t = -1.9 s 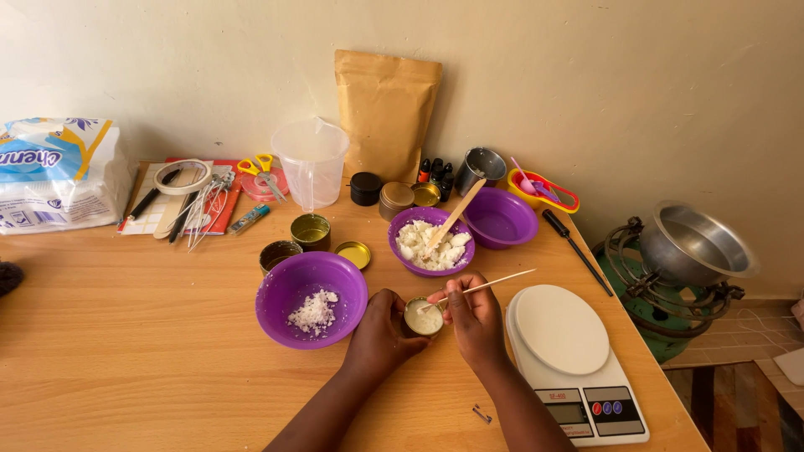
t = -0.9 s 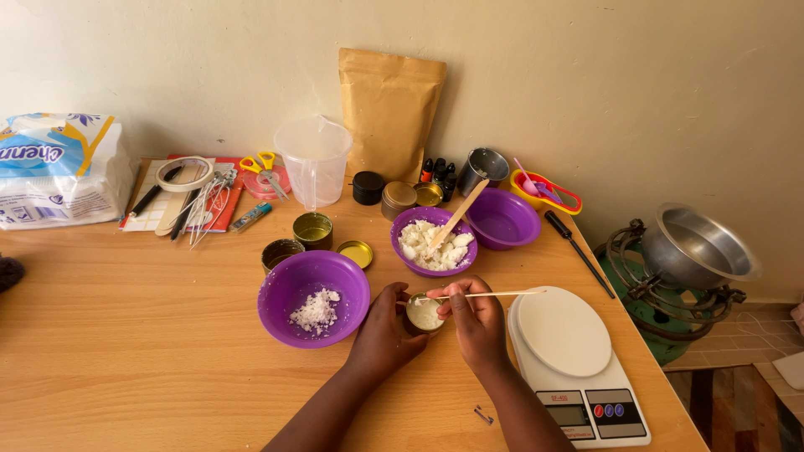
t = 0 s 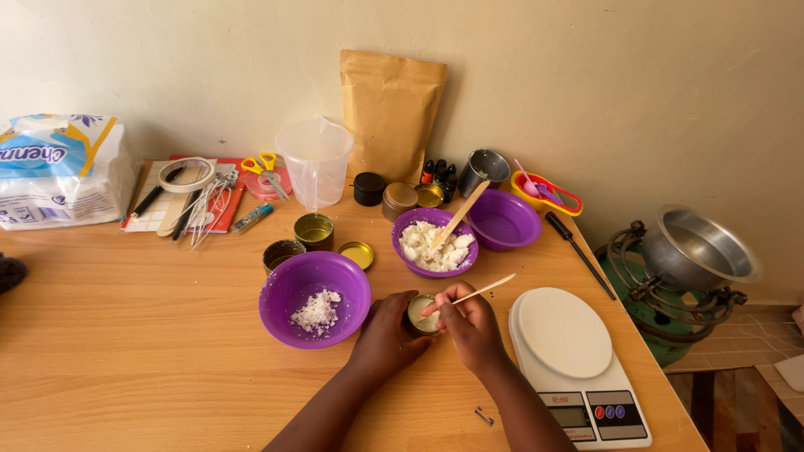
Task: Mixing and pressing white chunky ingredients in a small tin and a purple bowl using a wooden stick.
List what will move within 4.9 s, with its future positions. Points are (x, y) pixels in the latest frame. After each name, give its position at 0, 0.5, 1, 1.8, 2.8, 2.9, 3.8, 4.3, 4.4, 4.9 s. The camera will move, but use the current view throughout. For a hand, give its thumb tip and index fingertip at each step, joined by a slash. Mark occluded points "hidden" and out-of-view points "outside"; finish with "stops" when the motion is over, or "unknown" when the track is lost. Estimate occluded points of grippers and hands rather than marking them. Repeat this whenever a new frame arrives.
flat wooden stick: (470, 295) (473, 288) (476, 282) (475, 287) (498, 281) (488, 280) (368, 264) (348, 274) (341, 279) (343, 287)
left hand: (432, 339)/(418, 296) (432, 348)/(425, 304) (439, 357)/(418, 312) (432, 358)/(427, 302) (436, 357)/(426, 305) (436, 358)/(424, 310) (399, 331)/(390, 295) (352, 361)/(349, 327) (352, 366)/(349, 331) (430, 351)/(421, 306)
right hand: (438, 297)/(436, 311) (453, 289)/(436, 300) (463, 279)/(448, 298) (460, 279)/(435, 300) (499, 267)/(476, 277) (489, 266)/(466, 273) (350, 256)/(343, 266) (338, 270)/(329, 272) (332, 277)/(323, 280) (329, 288)/(322, 288)

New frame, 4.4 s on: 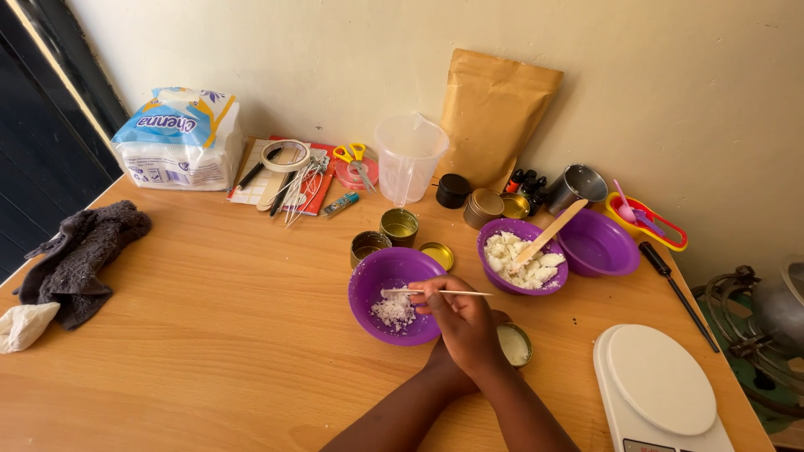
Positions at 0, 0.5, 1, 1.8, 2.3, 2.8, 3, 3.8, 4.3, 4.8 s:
flat wooden stick: (436, 293) (440, 303) (535, 282) (572, 345) (574, 348) (572, 352) (561, 357) (577, 350) (585, 339) (591, 348)
left hand: (417, 376)/(417, 339) (513, 383)/(505, 331) (516, 387)/(507, 330) (522, 392)/(509, 339) stops
right hand: (429, 290)/(415, 290) (427, 301)/(418, 299) (557, 268)/(533, 268) (569, 338)/(542, 334) (568, 339)/(546, 342) (568, 342)/(545, 346) (548, 348)/(530, 355) (577, 337)/(552, 345) (598, 322)/(565, 335) (587, 336)/(563, 342)

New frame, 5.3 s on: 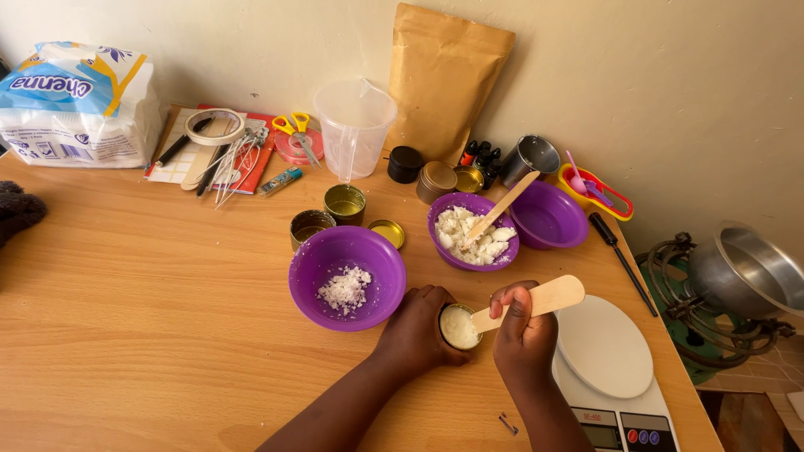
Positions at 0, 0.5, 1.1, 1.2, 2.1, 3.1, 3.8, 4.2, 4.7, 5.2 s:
flat wooden stick: (528, 305) (520, 298) (531, 309) (522, 306) (524, 301) (528, 294) (536, 301) (519, 308) (520, 302) (513, 295)
right hand: (524, 290)/(504, 305) (515, 284)/(493, 303) (525, 294)/(506, 310) (516, 292)/(501, 310) (519, 286)/(498, 308) (538, 246)/(525, 295) (535, 265)/(535, 304) (506, 275)/(504, 317) (509, 267)/(511, 306) (498, 259)/(501, 299)

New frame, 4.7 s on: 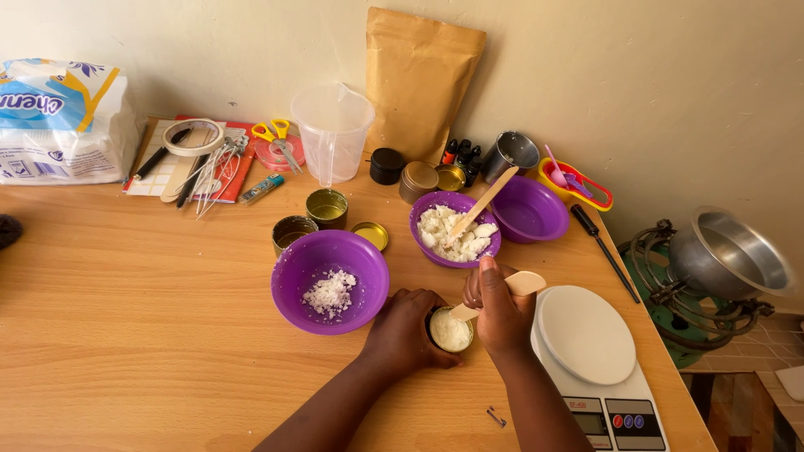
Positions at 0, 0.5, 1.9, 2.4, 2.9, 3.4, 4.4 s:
flat wooden stick: (499, 296) (492, 290) (495, 280) (508, 290) (512, 295) stops
right hand: (486, 263)/(491, 301) (475, 255)/(480, 295) (484, 241)/(488, 282) (512, 249)/(506, 286) (512, 260)/(515, 303) (499, 272)/(510, 310) (505, 255)/(498, 299)

